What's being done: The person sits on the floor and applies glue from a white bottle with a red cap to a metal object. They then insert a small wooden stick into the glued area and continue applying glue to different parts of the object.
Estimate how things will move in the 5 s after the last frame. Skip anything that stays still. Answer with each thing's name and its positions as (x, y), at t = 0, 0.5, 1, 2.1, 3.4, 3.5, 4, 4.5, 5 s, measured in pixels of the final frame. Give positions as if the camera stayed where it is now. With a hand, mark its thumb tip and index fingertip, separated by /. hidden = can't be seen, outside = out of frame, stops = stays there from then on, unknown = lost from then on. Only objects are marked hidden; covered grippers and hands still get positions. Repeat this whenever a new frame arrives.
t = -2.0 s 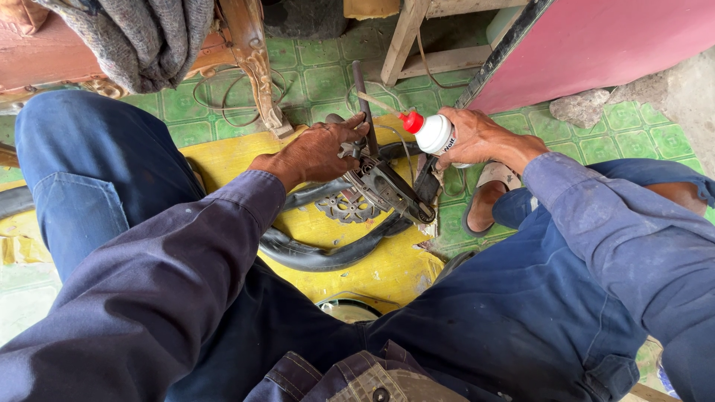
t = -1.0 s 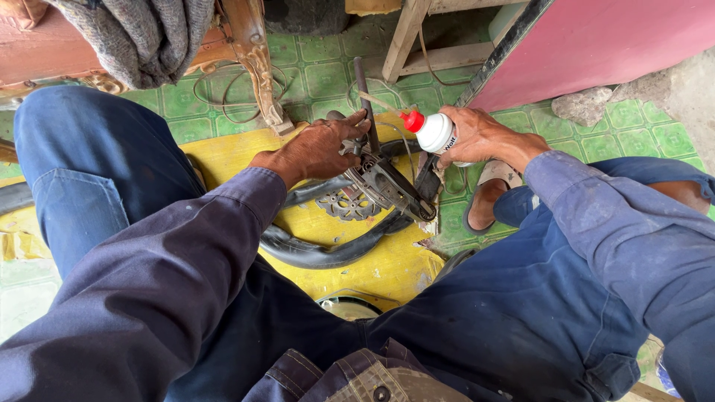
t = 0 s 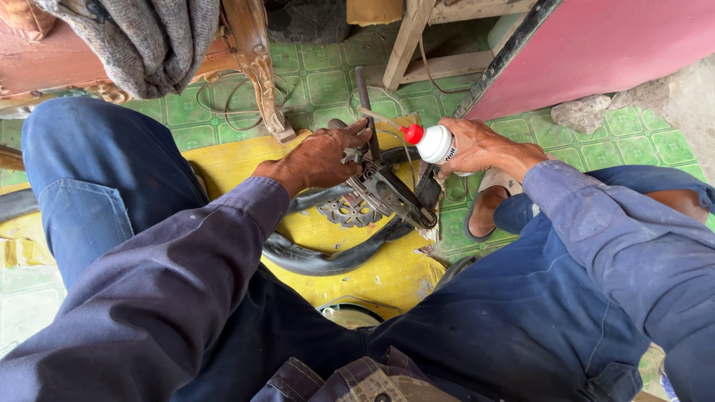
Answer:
white squeeze bottle with red cap and long nozzle: (440, 146) (441, 148) (442, 152) (455, 169) (444, 162) (443, 162) (449, 165) (449, 148) (432, 100)
left hand: (355, 174)/(370, 134) (354, 172)/(371, 134) (353, 172)/(370, 133) (343, 152)/(362, 129) stops
right hand: (443, 180)/(439, 136) (445, 181)/(440, 137) (444, 185)/(440, 146) (466, 196)/(456, 163) (455, 187)/(448, 157) (454, 187)/(448, 158) (457, 194)/(452, 162) (447, 176)/(448, 139) (418, 128)/(431, 83)

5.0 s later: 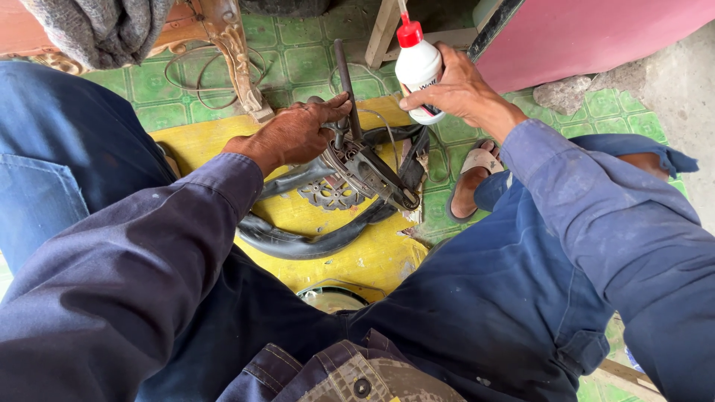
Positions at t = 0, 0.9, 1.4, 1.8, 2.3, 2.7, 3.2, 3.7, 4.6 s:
white squeeze bottle with red cap and long nozzle: (421, 78) (428, 94) (427, 95) (426, 96) (425, 98) (425, 99) (423, 102) (421, 106) (421, 109)
left hand: (329, 135)/(352, 106) (329, 124)/(347, 104) (331, 71)/(335, 95) (338, 80)/(343, 98) (339, 79)/(347, 102) (341, 83)/(347, 105) (343, 84)/(347, 107) (344, 90)/(345, 110) (343, 91)/(345, 108)
right hand: (407, 108)/(421, 61) (414, 120)/(433, 77) (415, 122)/(432, 79) (414, 124)/(429, 83) (414, 126)/(430, 84) (415, 128)/(431, 86) (413, 132)/(428, 87) (413, 137)/(423, 91) (415, 139)/(426, 89)

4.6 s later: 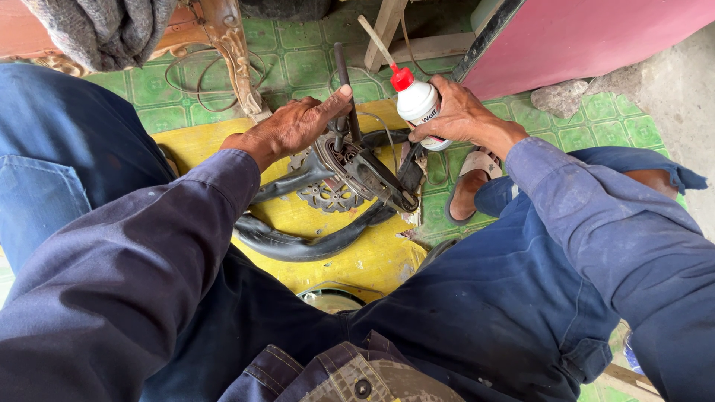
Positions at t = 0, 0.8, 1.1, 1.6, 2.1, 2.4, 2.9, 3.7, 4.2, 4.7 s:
white squeeze bottle with red cap and long nozzle: (421, 111) (425, 114) (426, 116) (429, 125) (430, 129) (431, 134) (438, 157) stops

